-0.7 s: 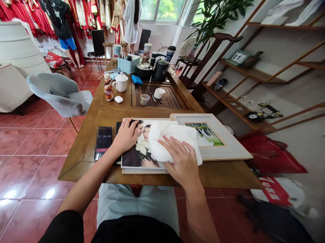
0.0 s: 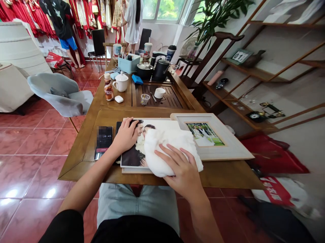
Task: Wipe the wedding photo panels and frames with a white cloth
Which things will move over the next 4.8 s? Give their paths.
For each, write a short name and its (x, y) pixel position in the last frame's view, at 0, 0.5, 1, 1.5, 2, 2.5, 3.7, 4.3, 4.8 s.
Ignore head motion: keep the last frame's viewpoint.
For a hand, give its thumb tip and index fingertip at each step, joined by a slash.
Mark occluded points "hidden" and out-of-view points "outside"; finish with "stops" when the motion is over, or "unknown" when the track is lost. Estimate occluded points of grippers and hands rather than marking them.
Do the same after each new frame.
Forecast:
white cloth: (172, 151) (172, 149) (167, 141) (170, 149) (168, 146) (170, 141) (181, 140) (182, 149) (165, 150)
right hand: (165, 166)/(154, 153) (164, 166)/(154, 151) (159, 156)/(150, 143) (161, 164)/(151, 150) (157, 160)/(151, 146) (159, 154)/(153, 140) (168, 151)/(165, 138) (168, 162)/(163, 148) (152, 166)/(146, 151)

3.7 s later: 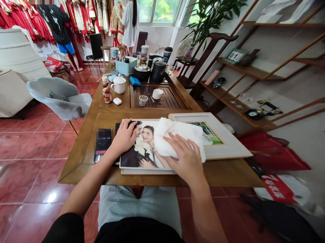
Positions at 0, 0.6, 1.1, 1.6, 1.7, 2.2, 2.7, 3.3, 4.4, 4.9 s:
white cloth: (179, 140) (180, 150) (163, 151) (183, 150) (178, 148) (163, 145) (178, 142) (172, 140) (178, 134) (160, 133)
right hand: (167, 151)/(164, 139) (166, 163)/(162, 149) (151, 167)/(145, 152) (169, 163)/(164, 149) (164, 161)/(159, 148) (152, 158)/(147, 145) (164, 155)/(161, 143) (160, 153)/(156, 141) (166, 145)/(162, 133) (149, 145)/(144, 132)

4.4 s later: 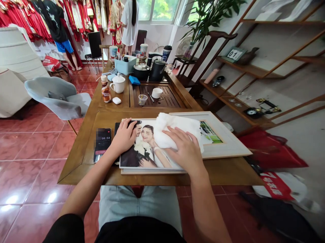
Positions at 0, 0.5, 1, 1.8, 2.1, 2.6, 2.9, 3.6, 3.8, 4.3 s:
white cloth: (178, 133) (160, 133) (176, 131) (171, 128) (163, 130) (165, 139) (177, 137) (179, 141) (173, 145) (173, 149)
right hand: (166, 144)/(162, 132) (149, 145)/(143, 132) (161, 141)/(159, 129) (156, 139)/(154, 126) (155, 143)/(149, 130) (159, 154)/(150, 141) (164, 150)/(160, 138) (166, 155)/(163, 142) (160, 160)/(154, 146) (162, 165)/(155, 151)

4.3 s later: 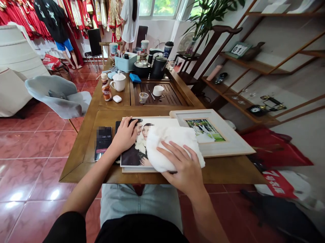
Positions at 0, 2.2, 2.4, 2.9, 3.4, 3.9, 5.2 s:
white cloth: (174, 148) (205, 128) (211, 131) (225, 131) (254, 131) (168, 131) (159, 135)
light wooden picture frame with wedding photo: (206, 130) (208, 131) (217, 132) outside (271, 143) (172, 137) (159, 137)
right hand: (164, 164)/(157, 149) (224, 127)/(223, 131) (231, 131)/(230, 134) unknown

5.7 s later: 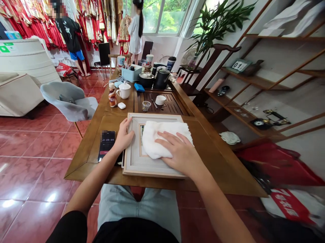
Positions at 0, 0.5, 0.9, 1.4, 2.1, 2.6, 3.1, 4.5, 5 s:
white cloth: (167, 140) (167, 139) (163, 141) (170, 137) (162, 141) (164, 138) (170, 138) (155, 161) (159, 160)
left hand: (131, 132)/(132, 118) (132, 133)/(134, 118) (132, 133)/(133, 118) (132, 132)/(133, 119) (132, 132)/(133, 118) (132, 131)/(133, 119) (132, 132)/(133, 119) (135, 133)/(137, 120) (132, 132)/(139, 126)
right hand: (162, 152)/(154, 142) (164, 152)/(152, 139) (167, 155)/(149, 145) (167, 151)/(153, 140) (166, 155)/(149, 144) (163, 152)/(150, 140) (166, 152)/(155, 141) (151, 180)/(137, 164) (156, 177)/(142, 164)

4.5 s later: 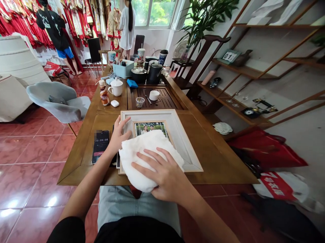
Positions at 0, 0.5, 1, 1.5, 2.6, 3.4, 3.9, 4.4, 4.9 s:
white cloth: (150, 159) (154, 158) (186, 157) (179, 129) (155, 157) (174, 156) (160, 155) (180, 151) (160, 153)
left hand: (129, 131)/(131, 118) (126, 130)/(133, 124) (126, 131)/(133, 124) (126, 131)/(134, 125) (126, 132)/(137, 133) (126, 133)/(137, 136) stops
right hand: (147, 180)/(132, 165) (152, 176)/(137, 164) (186, 176)/(167, 161) (177, 142)/(162, 131) (157, 176)/(138, 162) (171, 175)/(156, 162) (164, 174)/(146, 161) (180, 168)/(164, 156) (158, 171)/(145, 158)

